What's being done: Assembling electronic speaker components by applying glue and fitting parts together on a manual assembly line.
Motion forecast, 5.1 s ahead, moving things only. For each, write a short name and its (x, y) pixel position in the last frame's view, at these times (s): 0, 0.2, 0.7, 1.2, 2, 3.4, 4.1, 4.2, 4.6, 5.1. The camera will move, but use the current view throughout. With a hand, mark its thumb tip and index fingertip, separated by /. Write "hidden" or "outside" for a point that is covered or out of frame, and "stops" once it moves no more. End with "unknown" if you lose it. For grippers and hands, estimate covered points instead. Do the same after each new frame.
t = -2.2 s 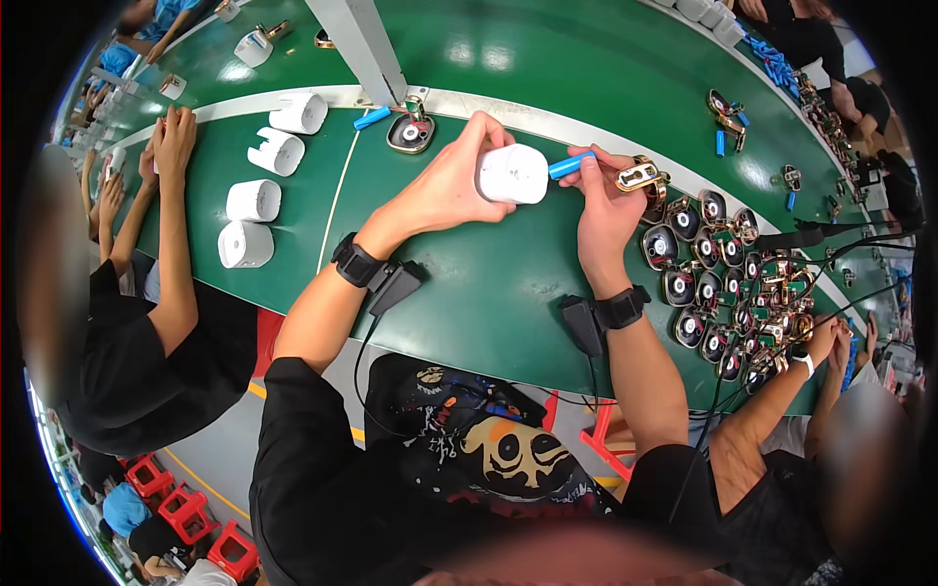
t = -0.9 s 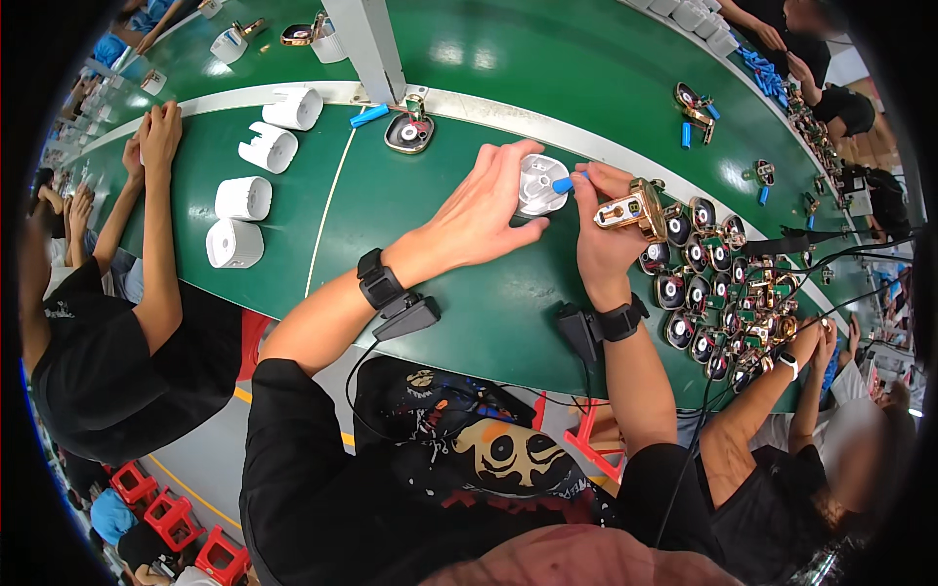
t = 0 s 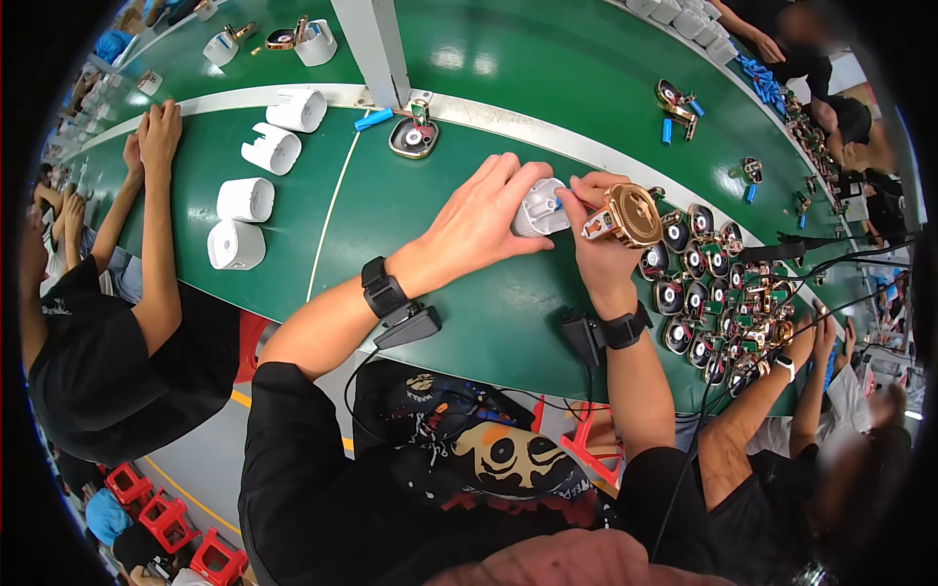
white plastic housing: (541, 208) (535, 205) (533, 210) (540, 202) (554, 220) (553, 228) (556, 226) (562, 221) (531, 75) outside
gold speaker with blue battery: (627, 214) (617, 207) (596, 192) (607, 171) (726, 291) (701, 314) (739, 300) (739, 262) (651, 70) outside
left hand: (538, 240)/(544, 175) (541, 238)/(545, 173) (537, 241)/(541, 178) (535, 236)/(538, 173) (561, 170)/(540, 139) (558, 173)/(558, 161) (550, 185)/(552, 156) (548, 234)/(550, 170) (507, 104)/(495, 56) (525, 31)/outside
right hand: (559, 194)/(572, 183) (557, 192)/(565, 181) (558, 194)/(559, 187) (552, 185)/(537, 160) (548, 169)/(529, 159) (550, 176)/(537, 170) (545, 185)/(534, 173) (542, 187)/(530, 179) (531, 170)/(528, 167) (528, 185)/(524, 185)

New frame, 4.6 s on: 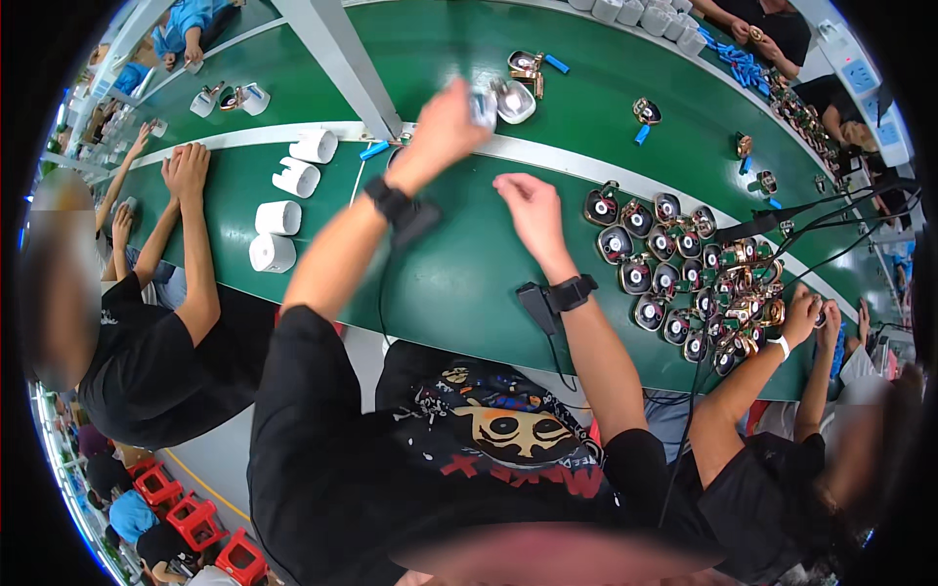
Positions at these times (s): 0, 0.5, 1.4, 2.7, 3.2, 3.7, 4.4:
white plastic housing: (481, 107) (309, 74) stops
gold speaker with blue battery: (513, 101) (438, 28) (438, 28) (438, 28) (438, 28) hidden hidden
gold speaker with blue battery: (529, 76) (529, 76) (509, 85) hidden (454, 204) (468, 208) (503, 175)
gold speaker with blue battery: (522, 62) (522, 62) (502, 71) (459, 162) stops
left hand: (480, 129)/(465, 89) (493, 61)/(490, 15) (498, 95)/(490, 83) (448, 186)/(445, 169) (463, 218)/(461, 186) (482, 227)/(486, 190) (454, 167)/(434, 123)

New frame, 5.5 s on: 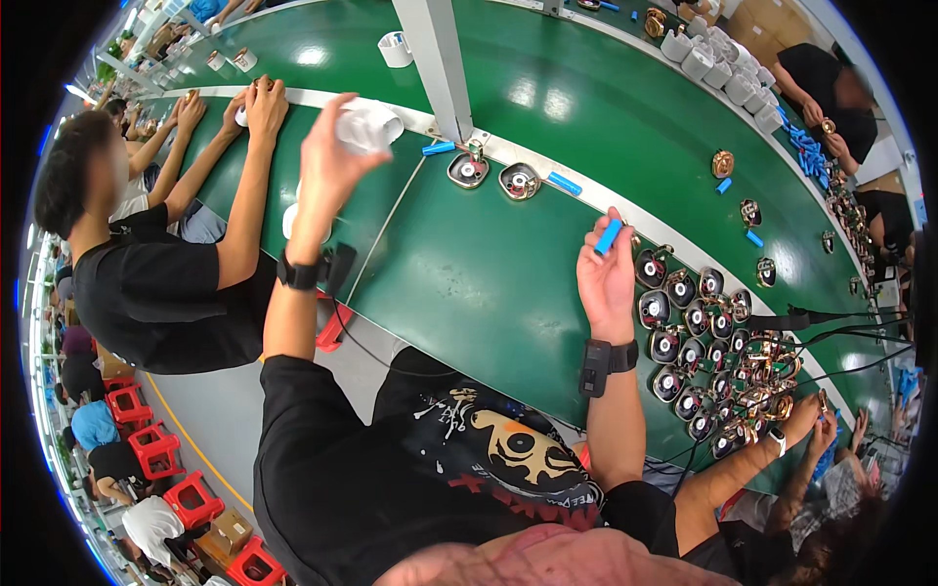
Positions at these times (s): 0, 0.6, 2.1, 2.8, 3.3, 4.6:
white plastic housing: (359, 130) (568, 241) (571, 238) (566, 100) stops
gold speaker with blue battery: (623, 234) (641, 258) (609, 235) (582, 146) (558, 85) (558, 85)
gold speaker with blue battery: (723, 164) (723, 164) (723, 164) (723, 164) (713, 176) (596, 252)
left hand: (381, 156)/(351, 99) (563, 273)/(583, 219) (559, 272)/(577, 216) (643, 136)/(654, 76) (650, 147)/(667, 126) (400, 115)/(374, 102)
right hand: (632, 227)/(609, 209) (600, 238)/(604, 220) (580, 236)/(578, 217) (564, 230)/(560, 230) (603, 223)/(616, 210) (594, 226)/(587, 225)

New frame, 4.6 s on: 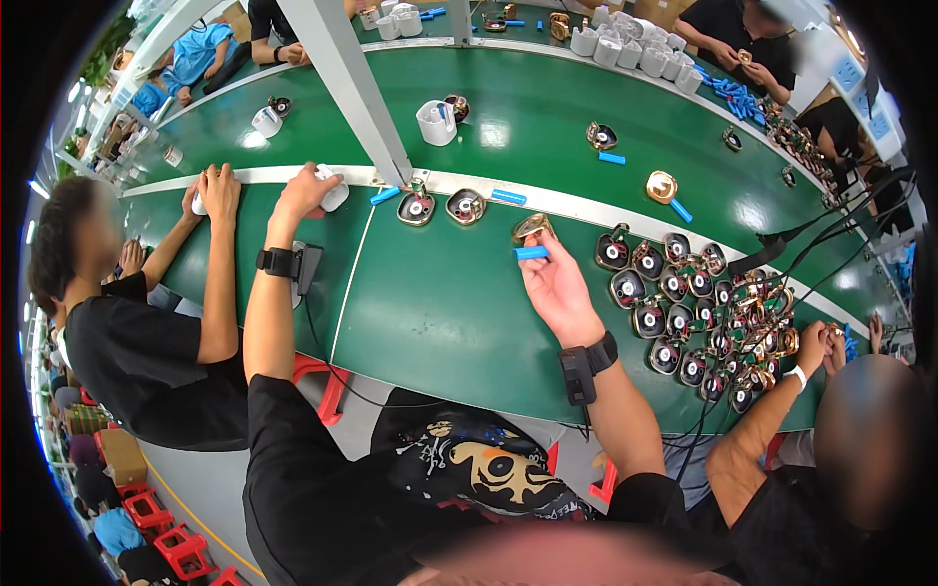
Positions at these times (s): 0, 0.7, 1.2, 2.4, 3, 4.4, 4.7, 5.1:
white plastic housing: (330, 189) (473, 260) (509, 255) (506, 250) (505, 251) (436, 105) (426, 108) (411, 113)
gold speaker with blue battery: (531, 229) (548, 230) (567, 214) (576, 229) (546, 225) (450, 92) (435, 94) (416, 98)
gold speaker with blue battery: (601, 136) (601, 136) (601, 136) (601, 136) (601, 136) (601, 136) (601, 136) (501, 132)
left hand: (343, 175)/(317, 169) (472, 291)/(468, 228) (512, 293)/(507, 235) (516, 281)/(506, 232) (520, 288)/(507, 236) (454, 117)/(411, 92) (470, 114)/(446, 77) (474, 134)/(491, 111)
right hand: (547, 230)/(540, 230) (554, 233)/(543, 230) (539, 234)/(540, 226) (546, 241)/(545, 233) (520, 246)/(518, 232) (501, 257)/(491, 252) stops

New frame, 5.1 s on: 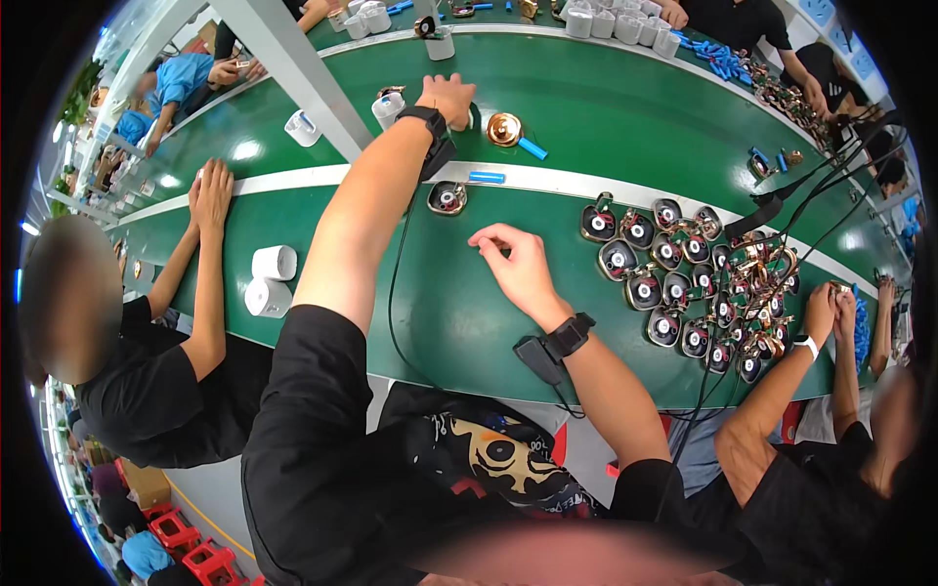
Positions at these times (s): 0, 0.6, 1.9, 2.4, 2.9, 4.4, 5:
gold speaker with blue battery: (469, 116) (431, 145) (426, 181) stops
gold speaker with blue battery: (503, 129) (503, 129) (491, 247) (472, 201) (497, 200) (505, 194) (455, 200)
white plastic housing: (267, 297) (267, 297) (267, 297) (262, 296) (370, 272) (468, 230) (457, 230)
left hand: (449, 122)/(464, 98) (434, 153)/(442, 124) (517, 255)/(540, 222) (279, 291)/(249, 272) (384, 288)/(346, 269) (492, 259)/(472, 206) (495, 252)/(469, 208)
right hand: (481, 242)/(473, 242) (483, 241)/(475, 241) (516, 223)/(521, 198) (511, 219)/(485, 208) (506, 218)/(496, 201) (517, 225)/(521, 210) (471, 261)/(484, 207)

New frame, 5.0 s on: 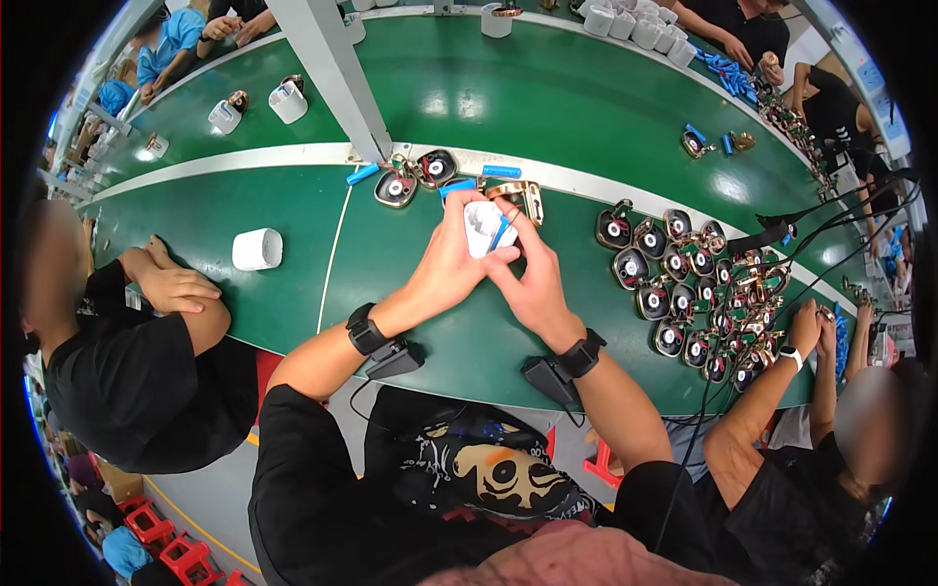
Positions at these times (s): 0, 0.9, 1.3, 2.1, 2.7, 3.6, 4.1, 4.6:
gold speaker with blue battery: (462, 199) (462, 199) (462, 199) (462, 199) (462, 199) (462, 199) (494, 232) (489, 209)
gold speaker with blue battery: (517, 201) (514, 197) (562, 206) (495, 89) (450, 78) stops
white plastic housing: (490, 229) (488, 229) (504, 233) (475, 102) (433, 101) stops
left hand: (510, 250)/(484, 200) (510, 258)/(484, 201) (507, 242)/(489, 191) (477, 109)/(458, 80) (444, 189)/(452, 176) (425, 208)/(446, 189) (480, 257)/(514, 213) (488, 228)/(511, 179)
right hand: (483, 257)/(502, 200) (477, 275)/(495, 205) (495, 259)/(513, 204) (507, 231)/(503, 232) (507, 228)/(501, 232) (507, 228)/(502, 233) (540, 207)/(535, 199) (498, 247)/(479, 257)

